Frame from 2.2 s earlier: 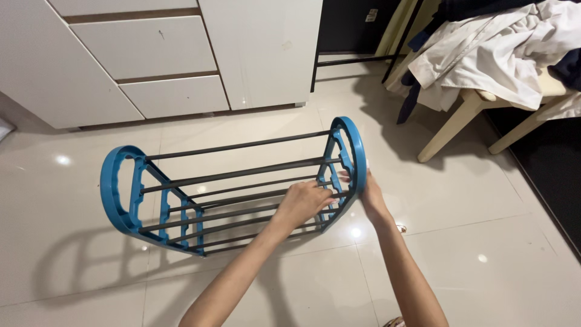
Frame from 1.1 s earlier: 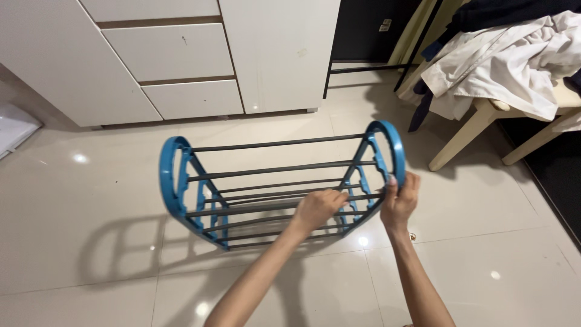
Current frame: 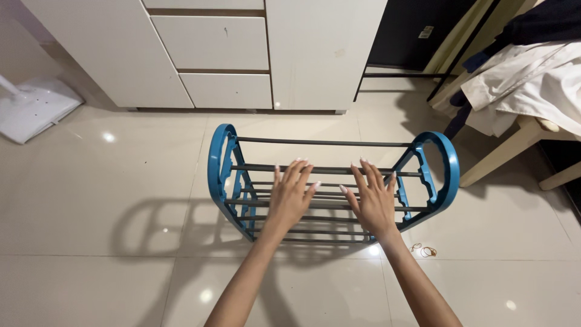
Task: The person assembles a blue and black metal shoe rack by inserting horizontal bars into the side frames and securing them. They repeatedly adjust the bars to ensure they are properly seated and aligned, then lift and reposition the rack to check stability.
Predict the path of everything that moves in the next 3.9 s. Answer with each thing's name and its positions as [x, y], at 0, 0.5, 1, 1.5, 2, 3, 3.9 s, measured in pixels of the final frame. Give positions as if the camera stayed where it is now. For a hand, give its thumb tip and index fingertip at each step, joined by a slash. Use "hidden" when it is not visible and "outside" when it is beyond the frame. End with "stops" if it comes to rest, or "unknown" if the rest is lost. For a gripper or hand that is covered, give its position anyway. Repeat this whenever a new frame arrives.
blue and black shoe rack: [327, 188] [323, 183] [320, 180] [318, 180] [323, 181] [323, 187] [313, 194]
left hand: [317, 183]/[310, 164] [208, 166]/[201, 150] [223, 159]/[217, 136] [226, 156]/[215, 136] [227, 202]/[222, 188] [242, 179]/[240, 178] [249, 212]/[246, 215]
right hand: [343, 189]/[354, 166] [279, 209]/[281, 197] [253, 200]/[248, 192] [247, 199]/[246, 193] [333, 212]/[341, 198] [408, 196]/[410, 196] [382, 186]/[388, 181]

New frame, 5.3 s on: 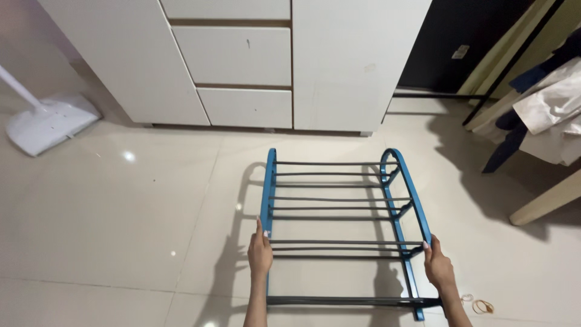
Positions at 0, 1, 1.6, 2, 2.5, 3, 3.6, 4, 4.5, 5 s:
blue and black shoe rack: [338, 227] [340, 237] [340, 246] [346, 257] [344, 258] [347, 261] [360, 270] [361, 277] [362, 273] [364, 271]
left hand: [264, 235]/[257, 217] [269, 230]/[260, 213] [269, 237]/[262, 221] [269, 245]/[264, 228] [266, 243]/[260, 226] [271, 247]/[261, 229] [280, 254]/[276, 238] [277, 253]/[277, 239] [277, 250]/[276, 237] [278, 247]/[278, 237]
right hand: [423, 239]/[430, 229] [429, 241]/[435, 229] [435, 251]/[440, 239] [442, 267]/[447, 252] [437, 271]/[446, 252] [423, 280]/[450, 262] [326, 271]/[328, 250] [291, 279]/[291, 272] [293, 275]/[287, 271] [294, 275]/[285, 266]

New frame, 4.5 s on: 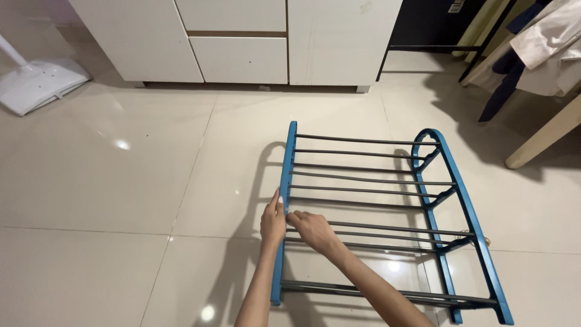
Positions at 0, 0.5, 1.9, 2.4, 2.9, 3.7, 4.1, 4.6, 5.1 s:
blue and black shoe rack: [370, 216] [372, 216] [373, 235] [372, 235] [373, 239] stops
left hand: [280, 200]/[278, 188] [281, 198]/[279, 191] [283, 196]/[285, 196] [284, 196]/[284, 197] [283, 194]/[282, 193] [285, 195]/[286, 199] stops
right hand: [298, 224]/[292, 220] [299, 224]/[289, 216] [303, 200]/[302, 199] [299, 199]/[304, 201] [298, 203]/[305, 207] [299, 209]/[297, 205] [300, 209]/[294, 203] [295, 212]/[295, 210] [302, 212]/[294, 204]

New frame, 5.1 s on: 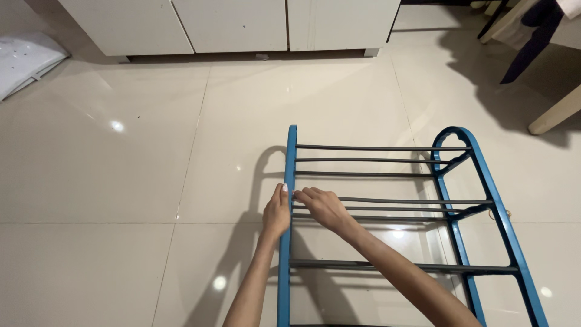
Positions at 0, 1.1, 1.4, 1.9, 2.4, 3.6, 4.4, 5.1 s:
blue and black shoe rack: [386, 233] [357, 237] [332, 234] [333, 233] [343, 234] [378, 260] [383, 258] [382, 256]
left hand: [284, 187]/[288, 189] [264, 184]/[261, 187] [237, 187]/[229, 179] [332, 200]/[323, 195] [343, 205]/[335, 201] [282, 186]/[270, 172] [276, 173]/[277, 174] [274, 174]/[278, 177]
right hand: [304, 202]/[296, 193] [371, 204]/[356, 189] [424, 194]/[442, 172] [432, 196]/[439, 175] [430, 201]/[449, 178] [311, 181]/[310, 171] [297, 178]/[296, 176] [294, 179]/[294, 175]

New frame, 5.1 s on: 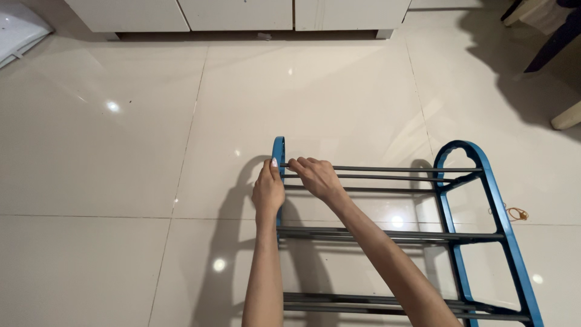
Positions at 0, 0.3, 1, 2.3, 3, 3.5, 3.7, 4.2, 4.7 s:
blue and black shoe rack: [383, 253] [382, 255] [354, 255] [337, 244] [353, 239] [355, 220] [358, 208] [371, 193] [377, 193]
left hand: [272, 162]/[277, 165] [283, 164]/[274, 168] [289, 168]/[282, 156] [358, 163]/[362, 156] [248, 191]/[242, 171] [258, 210]/[247, 190] [259, 190]/[251, 172] [268, 186]/[262, 167] [273, 192]/[263, 173]
right hand: [294, 168]/[294, 164] [305, 171]/[304, 163] [448, 176]/[459, 153] [438, 163]/[446, 145] [457, 188]/[464, 176] [449, 196]/[478, 181] [447, 186]/[480, 167] [343, 216]/[346, 200] [314, 211]/[313, 208]

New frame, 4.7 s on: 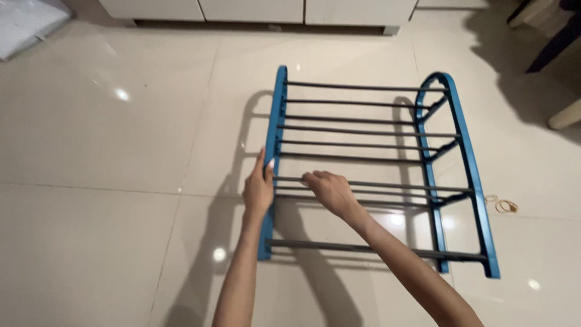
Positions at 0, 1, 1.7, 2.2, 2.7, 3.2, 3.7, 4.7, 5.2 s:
left hand: [271, 165]/[262, 148] [267, 169]/[257, 153] [266, 170]/[266, 169] [269, 172]/[269, 169] [270, 172]/[271, 170] [270, 173]/[273, 171] [271, 176]/[276, 178] [271, 174]/[277, 185] [274, 178]/[269, 176]
right hand: [307, 182]/[306, 179] [304, 221]/[295, 213] [295, 195]/[291, 185] [291, 192]/[289, 191] [292, 195]/[290, 193] [290, 194]/[290, 193] [281, 197]/[280, 192] [287, 196]/[286, 196] [286, 200]/[286, 199]

